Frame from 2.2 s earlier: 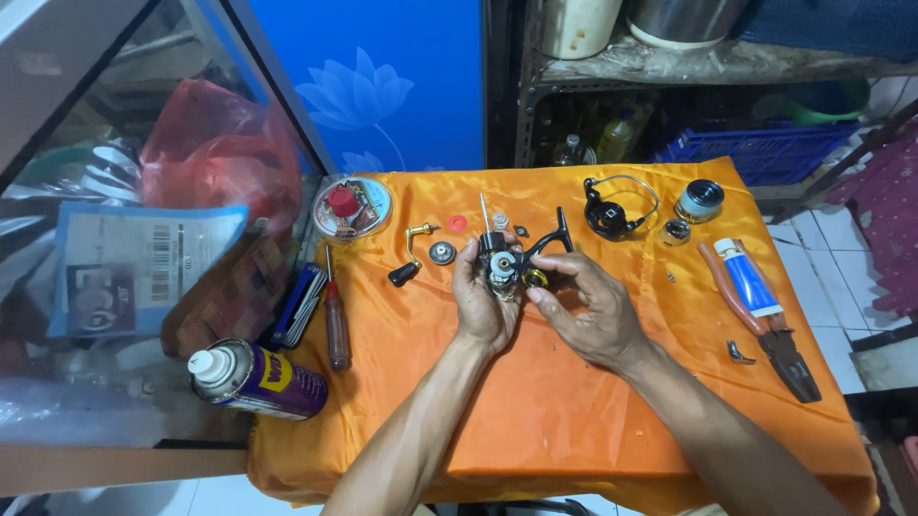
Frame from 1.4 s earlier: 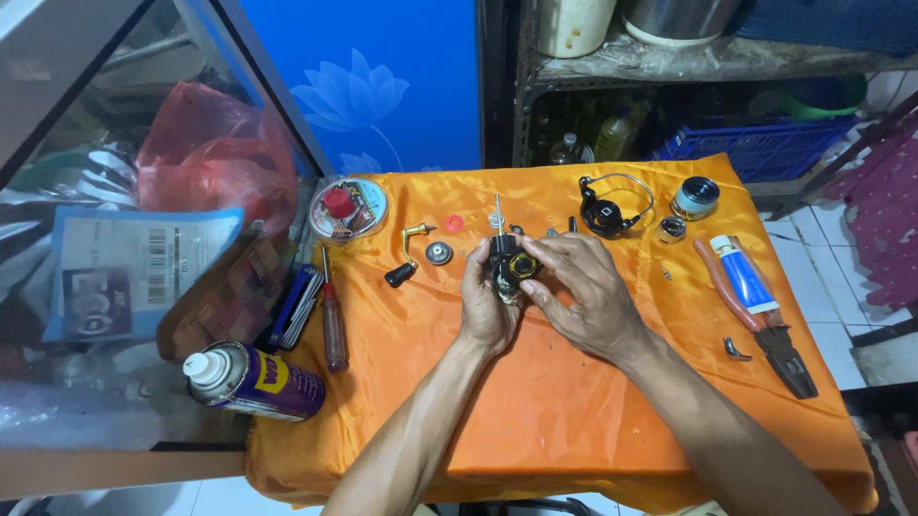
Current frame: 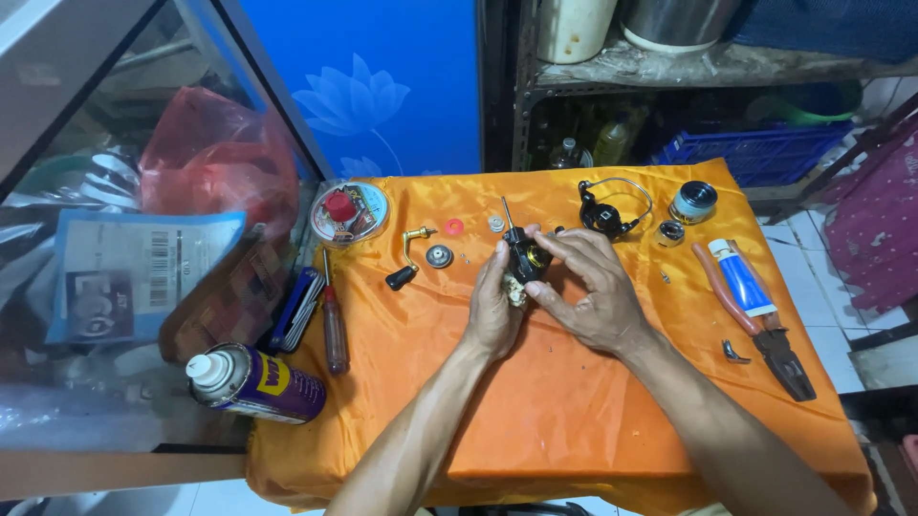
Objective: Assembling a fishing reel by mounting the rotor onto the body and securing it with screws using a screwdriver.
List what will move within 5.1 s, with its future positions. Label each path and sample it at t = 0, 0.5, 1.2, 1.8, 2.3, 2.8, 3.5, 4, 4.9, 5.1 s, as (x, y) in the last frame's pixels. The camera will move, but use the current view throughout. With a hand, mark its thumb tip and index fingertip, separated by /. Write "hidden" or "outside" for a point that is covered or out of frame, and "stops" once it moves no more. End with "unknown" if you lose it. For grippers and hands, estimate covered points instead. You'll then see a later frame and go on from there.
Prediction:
left hand: (498, 244)/(528, 227) (509, 258)/(528, 221) (511, 267)/(533, 224) (512, 267)/(537, 231) (513, 270)/(539, 230) (509, 263)/(531, 220) (520, 281)/(513, 244) (519, 278)/(512, 245) (496, 251)/(523, 242) (502, 252)/(527, 250)
right hand: (527, 286)/(534, 234) (525, 290)/(533, 235) (522, 294)/(536, 240) (524, 297)/(540, 243) (524, 295)/(539, 245) (523, 292)/(535, 242) (531, 282)/(540, 256) (537, 281)/(540, 261) (524, 283)/(536, 257) (524, 286)/(528, 264)

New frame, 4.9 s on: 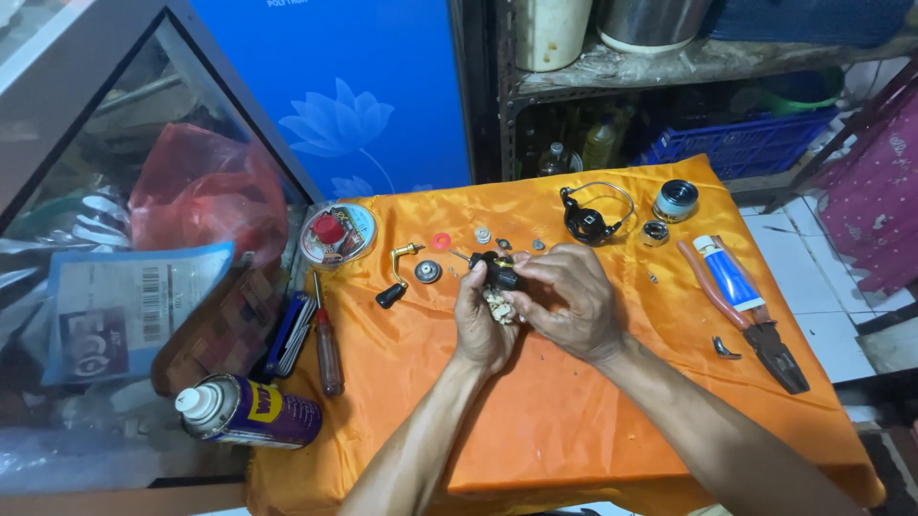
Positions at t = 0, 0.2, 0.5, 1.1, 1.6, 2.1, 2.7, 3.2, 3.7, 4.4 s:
black fishing reel body: (499, 272) (500, 276) (499, 278) (507, 264) (521, 251) (527, 253) (527, 259) (523, 251) (516, 254) (504, 261)
black reel side cover with gold ring: (506, 267) (507, 270) (508, 268) (510, 266) (518, 256) (531, 262) (527, 262) (524, 262) (517, 261) hidden
crumpled stained white tissue: (499, 305) (503, 309) (503, 311) (511, 304) (480, 277) (493, 287) (499, 293) (489, 287) (482, 285) (502, 302)
left hand: (479, 261)/(506, 250) (486, 261)/(511, 258) (488, 261)/(511, 263) (490, 256)/(511, 265) (504, 258)/(500, 224) (535, 273)/(503, 217) (543, 276)/(525, 238) (517, 267)/(510, 232) (508, 263)/(506, 236) (496, 262)/(503, 250)
right hand: (507, 291)/(516, 264) (506, 294)/(510, 272) (507, 294)/(508, 276) (524, 286)/(510, 276) (526, 273)/(537, 241) (547, 262)/(543, 235) (545, 266)/(543, 235) (536, 271)/(542, 237) (529, 271)/(535, 243) (514, 284)/(522, 256)

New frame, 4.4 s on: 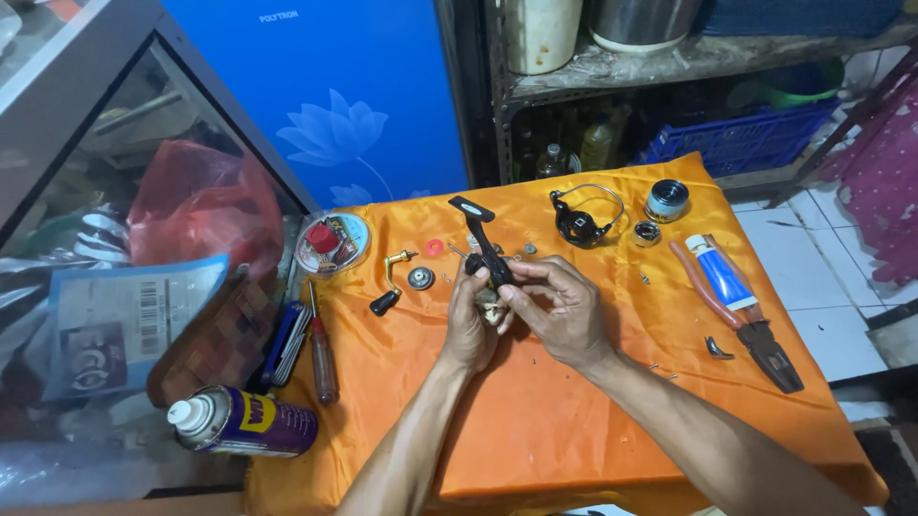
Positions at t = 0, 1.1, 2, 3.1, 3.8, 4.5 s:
black fishing reel body: (491, 268) (480, 261) (488, 286) (466, 322) (478, 293) (477, 286)
black reel side cover with gold ring: hidden (474, 258) (485, 285) (469, 314) (476, 292) (475, 282)
red-handled screwdriver: (321, 348) (321, 348) (310, 353) (440, 303) (491, 272) (539, 281)
left hand: (483, 269)/(491, 257) (448, 259)/(498, 263) (464, 256)/(481, 253) (463, 322)/(417, 282) (457, 272)/(489, 235) (451, 260)/(490, 241)
right hand: (500, 291)/(507, 263) (490, 312)/(483, 292) (331, 370)/(321, 374) (507, 319)/(484, 294) (492, 307)/(479, 260) (528, 295)/(518, 251)

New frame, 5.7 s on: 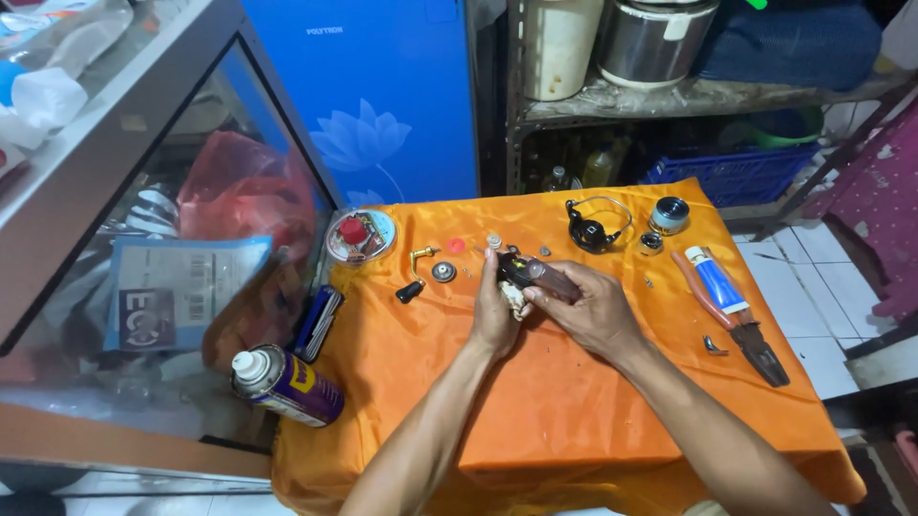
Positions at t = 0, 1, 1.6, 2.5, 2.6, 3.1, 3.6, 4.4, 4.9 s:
black fishing reel body: (512, 268) (517, 271) (517, 282) (514, 293) (514, 295) (512, 301) (518, 298) (495, 294) (503, 284)
black reel side cover with gold ring: (516, 264) (524, 266) (522, 280) (515, 294) (514, 293) (516, 300) (522, 297) (498, 304) (503, 281)
red-handled screwdriver: (556, 284) (554, 310) (548, 330) (675, 313) (664, 306) (594, 286) (595, 257) (516, 299) (590, 288)
left hand: (485, 241)/(519, 254) (481, 258)/(515, 260) (483, 257)/(511, 256) (505, 269)/(520, 267) (507, 270)/(520, 268) (507, 273)/(518, 274) (520, 274)/(523, 277) (482, 265)/(506, 271) (478, 259)/(507, 261)
right hand: (531, 293)/(533, 268) (537, 294)/(537, 275) (532, 308)/(530, 290) (707, 330)/(610, 309) (719, 330)/(608, 313) (634, 298)/(552, 298) (615, 269)/(562, 285) (538, 314)/(520, 281) (578, 300)/(576, 256)

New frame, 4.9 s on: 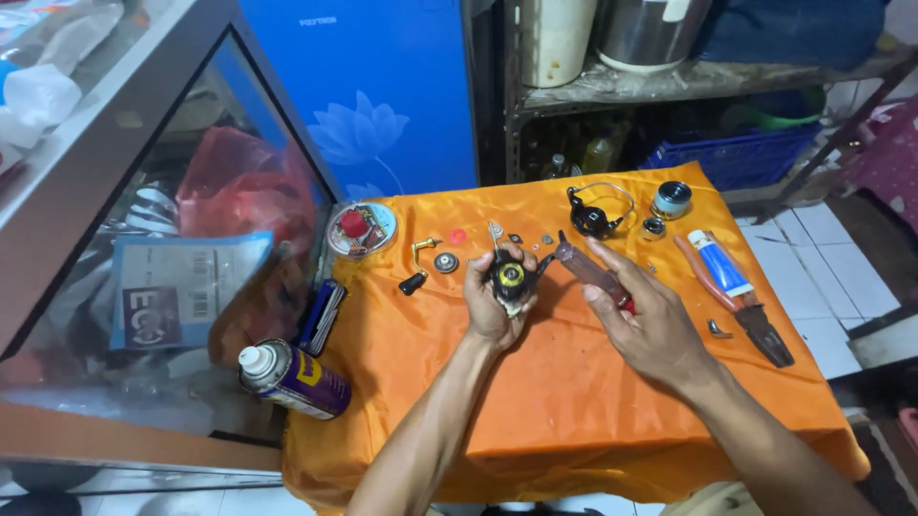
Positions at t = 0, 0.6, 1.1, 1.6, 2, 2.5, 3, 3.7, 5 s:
black fishing reel body: (511, 278) (512, 258) (511, 262) (527, 267) (515, 264) (510, 277) (528, 275) (527, 279) (537, 279)
black reel side cover with gold ring: (511, 275) hidden hidden (526, 263) (517, 260) (516, 277) (535, 279) (536, 285) (545, 282)
red-handled screwdriver: (600, 280) (541, 278) (529, 292) (364, 331) (366, 332) (369, 320) stops
left hand: (485, 253)/(514, 255) (495, 235)/(526, 240) (491, 235)/(526, 241) (491, 241)/(523, 252) (487, 240)/(519, 239) (491, 265)/(522, 227) (515, 276)/(535, 232) (493, 264)/(544, 268) (497, 256)/(540, 265)
right hand: (588, 292)/(584, 248) (522, 283)/(526, 261) (520, 285)/(517, 264) (382, 331)/(369, 319) (378, 331)/(363, 322) (499, 308)/(506, 278) (528, 306)/(533, 263) (538, 306)/(539, 274) (540, 305)/(540, 282)

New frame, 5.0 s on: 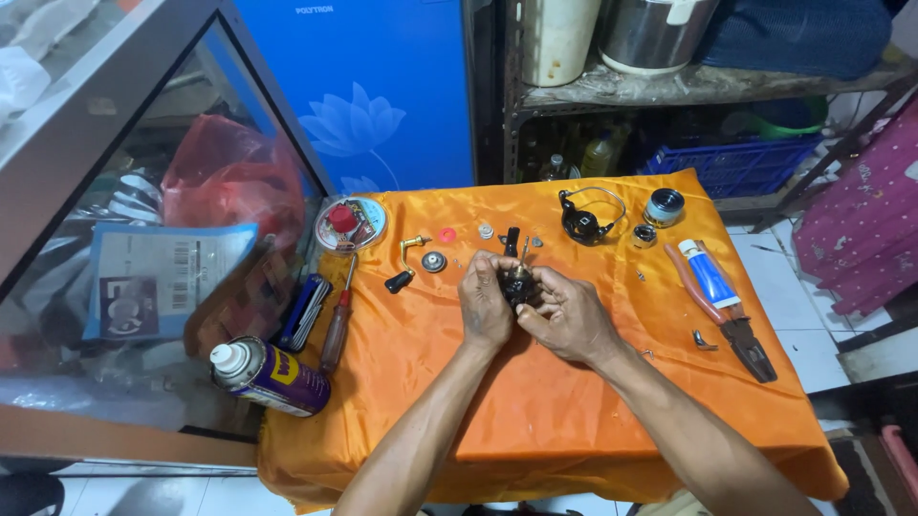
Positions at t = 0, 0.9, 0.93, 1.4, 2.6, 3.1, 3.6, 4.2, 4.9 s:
black fishing reel body: (516, 284) (519, 278) (520, 278) (524, 285) (531, 282) (531, 283) (507, 282) (487, 274) (487, 272)
black reel side cover with gold ring: (525, 287) (528, 282) (528, 282) (531, 288) (540, 286) (539, 288) (546, 283) (553, 279) (558, 274)
left hand: (475, 259)/(521, 268) (490, 252)/(530, 265) (491, 253)/(530, 265) (510, 256)/(528, 270) (533, 264)/(536, 267) (536, 269)/(539, 271) (501, 250)/(510, 260) (456, 239)/(501, 240) (465, 244)/(500, 234)
right hand: (519, 310)/(520, 287) (523, 306)/(523, 281) (523, 306)/(523, 281) (520, 313)/(529, 277) (523, 309)/(535, 277) (524, 310)/(538, 280) (538, 300)/(541, 271) (572, 276)/(550, 258) (576, 271)/(551, 249)

